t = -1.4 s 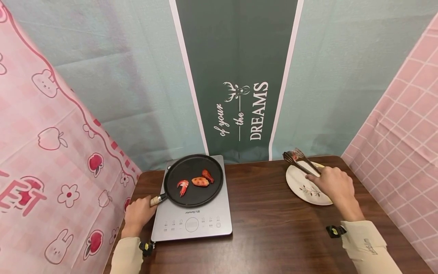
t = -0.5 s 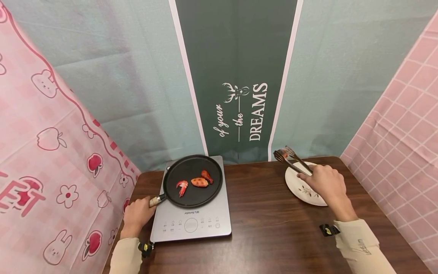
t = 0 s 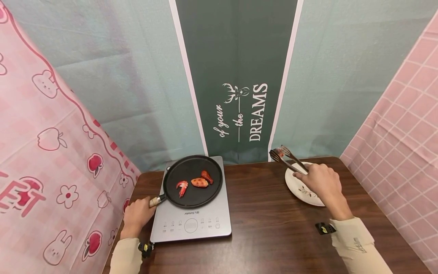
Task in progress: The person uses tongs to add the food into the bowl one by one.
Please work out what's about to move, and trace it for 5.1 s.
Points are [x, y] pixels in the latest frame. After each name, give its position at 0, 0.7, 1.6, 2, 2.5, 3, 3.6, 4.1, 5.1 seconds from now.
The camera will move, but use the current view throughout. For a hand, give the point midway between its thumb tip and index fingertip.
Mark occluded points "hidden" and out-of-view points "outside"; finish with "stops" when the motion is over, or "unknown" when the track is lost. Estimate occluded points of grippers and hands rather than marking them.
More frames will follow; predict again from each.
metal tongs: [292, 161] [288, 159] [281, 158] [276, 157] [271, 158] [267, 157] [261, 158] [257, 157] [248, 158]
brown and white clam: [281, 153] [277, 152] [270, 150] [264, 150] [260, 150] [256, 150] [250, 150] [246, 150] [237, 151]
right hand: [303, 171] [301, 174] [295, 172] [291, 173] [286, 173] [281, 173] [275, 172] [271, 172] [261, 172]

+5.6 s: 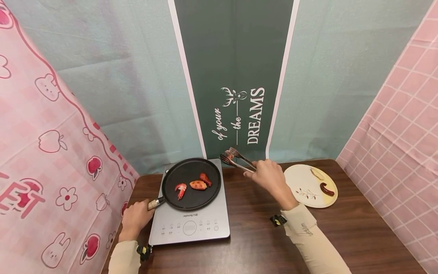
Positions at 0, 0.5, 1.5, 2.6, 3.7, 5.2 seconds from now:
metal tongs: [242, 161] [237, 163] [226, 164] [216, 166] [209, 170] [206, 173]
brown and white clam: [230, 156] [226, 157] [216, 159] [206, 162] [199, 166] [197, 170]
right hand: [254, 174] [250, 175] [239, 175] [229, 176] [222, 180] [219, 183]

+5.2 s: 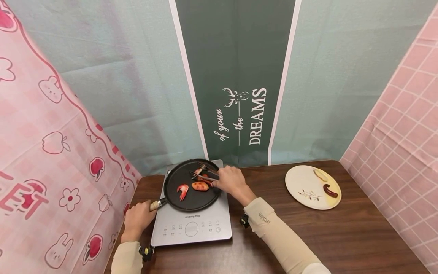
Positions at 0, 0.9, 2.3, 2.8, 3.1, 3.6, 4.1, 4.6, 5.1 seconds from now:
metal tongs: [208, 174] [209, 174] [218, 172] [225, 172] [229, 172] [236, 171] [242, 171] [249, 171] [257, 171]
right hand: [221, 184] [223, 185] [232, 183] [239, 182] [244, 182] [251, 182] [258, 181] [265, 182] [272, 182]

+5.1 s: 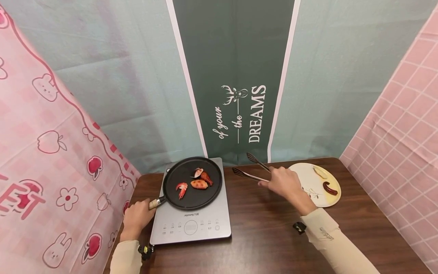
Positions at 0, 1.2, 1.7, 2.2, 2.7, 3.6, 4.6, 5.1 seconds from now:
metal tongs: [256, 170] [275, 169] [283, 168] [291, 168] [297, 169] [310, 172] [330, 176] [335, 179]
right hand: [271, 181] [286, 181] [295, 182] [305, 183] [311, 180] [326, 189] [349, 192] [354, 191]

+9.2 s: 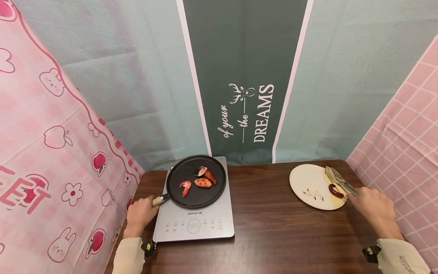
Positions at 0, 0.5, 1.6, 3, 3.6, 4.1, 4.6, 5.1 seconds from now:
metal tongs: [342, 182] [343, 181] [337, 177] [327, 173] [324, 172] [320, 171] [318, 171] [315, 170]
pale yellow food slice: [330, 173] [330, 171] [324, 166] [315, 162] [311, 160] [307, 159] [304, 159] [300, 158]
right hand: [361, 194] [360, 192] [354, 190] [342, 186] [339, 183] [336, 183] [333, 183] [330, 183]

